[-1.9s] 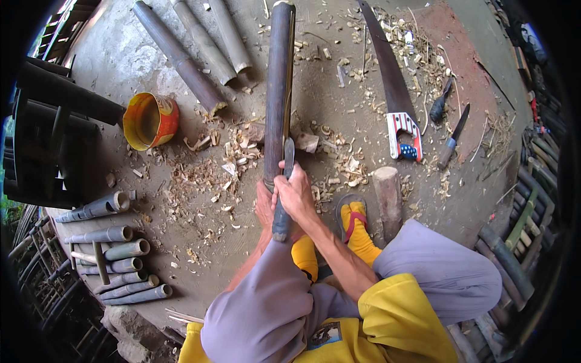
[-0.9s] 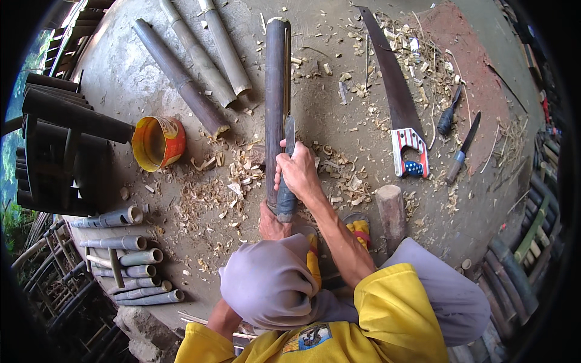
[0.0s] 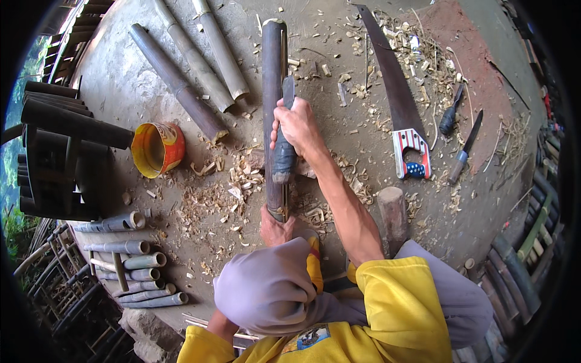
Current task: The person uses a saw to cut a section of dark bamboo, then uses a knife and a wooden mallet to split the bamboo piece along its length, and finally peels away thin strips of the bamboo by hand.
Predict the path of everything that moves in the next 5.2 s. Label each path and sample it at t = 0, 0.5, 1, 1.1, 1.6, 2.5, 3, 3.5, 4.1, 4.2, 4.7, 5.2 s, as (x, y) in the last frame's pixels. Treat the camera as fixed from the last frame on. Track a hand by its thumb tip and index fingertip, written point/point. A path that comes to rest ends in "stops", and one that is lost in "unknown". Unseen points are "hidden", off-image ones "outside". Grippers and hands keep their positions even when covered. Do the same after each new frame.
dark slotted bamboo tube: (271, 132) (271, 132) (275, 136) (274, 136) (276, 134) (279, 132) (279, 129) (279, 122) (281, 132) stops
carving knife with thick wrapped handle: (286, 129) (287, 110) (291, 78) (290, 93) (299, 216) (297, 228) (294, 221) (293, 181) (295, 123) (293, 124) (296, 83) (298, 82)
right hand: (275, 116)/(275, 113) (275, 95)/(275, 96) (281, 59)/(279, 62) (279, 76)/(278, 77) (298, 221)/(296, 206) (289, 221)/(288, 214) (284, 212)/(288, 206) (284, 173)/(288, 167) (283, 103)/(284, 105) (282, 97)/(284, 100) (281, 62)/(283, 65) (285, 65)/(287, 67)

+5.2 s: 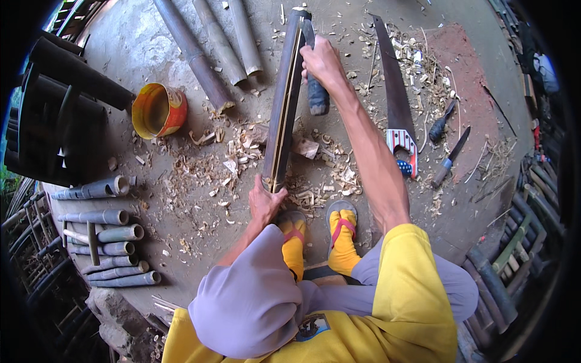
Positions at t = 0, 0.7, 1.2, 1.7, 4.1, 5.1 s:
dark slotted bamboo tube: (284, 111) (210, 192) (264, 182) (273, 165) (273, 160) (275, 155)
carving knife with thick wrapped handle: (314, 68) (358, 157) (329, 173) (300, 190) (288, 196) (283, 173)
left hand: (284, 188)/(265, 176) (240, 176)/(231, 172) (271, 191)/(250, 175) (285, 182)/(271, 172) (282, 183)/(268, 171) (278, 178)/(268, 171)
right hand: (306, 51)/(306, 53) (352, 145)/(352, 138) (322, 163)/(322, 162) (296, 193)/(295, 179) (281, 184)/(282, 176) (278, 155)/(280, 154)

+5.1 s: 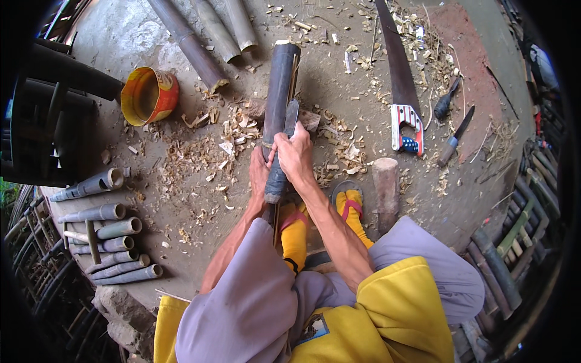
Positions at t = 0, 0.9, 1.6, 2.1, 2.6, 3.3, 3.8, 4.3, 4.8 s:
dark slotted bamboo tube: (273, 134) (269, 140) (263, 143) (253, 141) (267, 133) (280, 148) stops
carving knife with thick wrapped handle: (283, 152) (286, 116) (444, 82) (444, 71) stops
long machete with blue-banded handle: (456, 136) (456, 136) (456, 136) (456, 136) (456, 136) (458, 132) (222, 108) (262, 169) (267, 164)
small wooden support block: (304, 119) (304, 119) (304, 119) (304, 119) (321, 133) (320, 140) stops
left hand: (277, 158)/(266, 152) (284, 160)/(266, 148) (274, 177)/(249, 165) (262, 160)/(242, 141) (262, 159)/(250, 132) (323, 173)/(317, 147) (260, 177)/(241, 162) (233, 213)/(222, 200) (245, 206)/(231, 193)
right hand: (277, 134)/(279, 132) (281, 93)/(284, 91) (441, 70)/(451, 55) (409, 66)/(415, 54) (314, 145)/(323, 130) (443, 138)/(446, 140) (380, 192)/(402, 165) (384, 211)/(385, 188) (379, 224)/(392, 202)

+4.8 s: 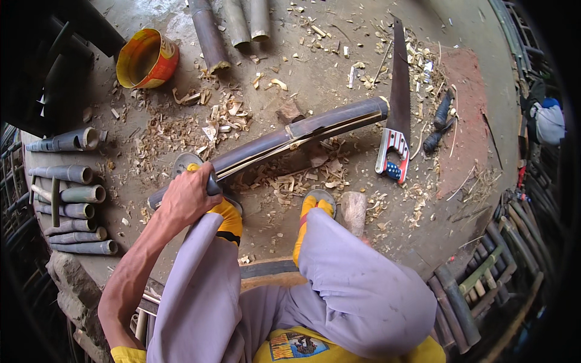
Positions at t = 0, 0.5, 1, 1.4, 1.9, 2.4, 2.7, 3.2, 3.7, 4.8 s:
long machete with blue-banded handle: (250, 158) (253, 157) (250, 159) (246, 160) (247, 164) (244, 162) (272, 142) (257, 137) (251, 161) (235, 169)
wooden log mallet: (354, 215) (357, 218) (359, 177) (313, 150) (307, 158) (316, 159) (364, 164) (372, 179) (358, 180) (293, 162)
left hand: (217, 196)/(206, 179) (218, 195)/(207, 178) (214, 196)/(205, 180) (213, 193)/(205, 178) (211, 194)/(207, 176) (212, 192)/(203, 176) (215, 181)/(205, 164) (200, 177)/(196, 154) (213, 197)/(203, 179) (200, 201)/(198, 178)
right hand: (347, 244)/(363, 225) (347, 243)/(362, 226) (342, 210)/(375, 172) (313, 182)/(339, 130) (306, 181)/(331, 125) (308, 186)/(341, 133) (342, 187)/(383, 151) (350, 198)/(390, 170) (338, 199)/(378, 168) (288, 180)/(315, 138)

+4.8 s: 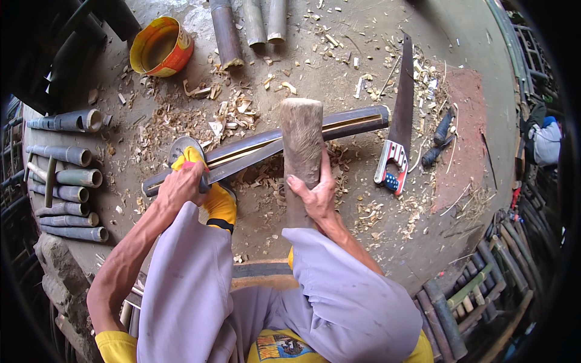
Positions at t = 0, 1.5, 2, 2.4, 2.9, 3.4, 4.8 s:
dark slotted bamboo tube: (261, 145) (261, 145) (261, 145) (261, 145) (259, 135) (215, 168) (493, 343)
long machete with blue-banded handle: (241, 163) (289, 202) (462, 192) (457, 191) (449, 191) stops
wooden log mallet: (301, 162) (350, 229) (337, 240) stops
narrow knife with bulbous black handle: (435, 152) (435, 152) (435, 152) (435, 152) (436, 152) (381, 205) (408, 255)
left hand: (201, 193)/(201, 169) (297, 244)/(283, 234) (382, 235)/(395, 193) (163, 159)/(162, 156) (178, 169)/(186, 170) (11, 188)/(22, 109) unknown
right hand: (294, 179)/(324, 141) (348, 251)/(372, 234) (400, 215)/(397, 185) (434, 191)/(439, 198) (431, 147)/(429, 151) (372, 222)/(381, 208) (382, 250)/(395, 229)

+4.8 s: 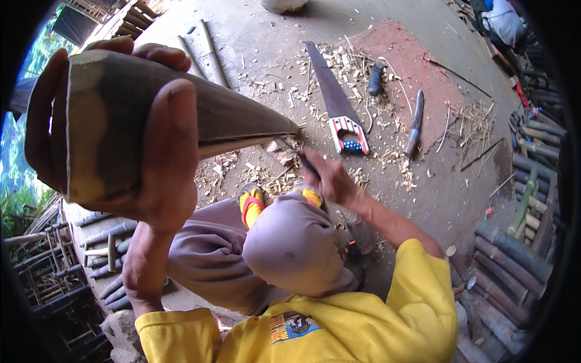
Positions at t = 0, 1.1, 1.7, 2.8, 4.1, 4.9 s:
dark slotted bamboo tube: (204, 116) (183, 117) (183, 107) (191, 105) (198, 103) (227, 102)
narrow knife with bulbous black handle: (302, 159) (305, 164) (308, 170) (305, 163) (306, 161) (299, 155)
left hand: (170, 94)/(78, 49) (112, 95)/(70, 54) (131, 83)/(81, 34) (119, 98)/(71, 49) (112, 102)/(77, 51) (124, 112)/(119, 39)
right hand: (308, 176)/(308, 158) (316, 189)/(321, 171) (320, 201)/(326, 181) (320, 186)/(321, 167) (322, 183)/(319, 166) (312, 171)/(312, 158)

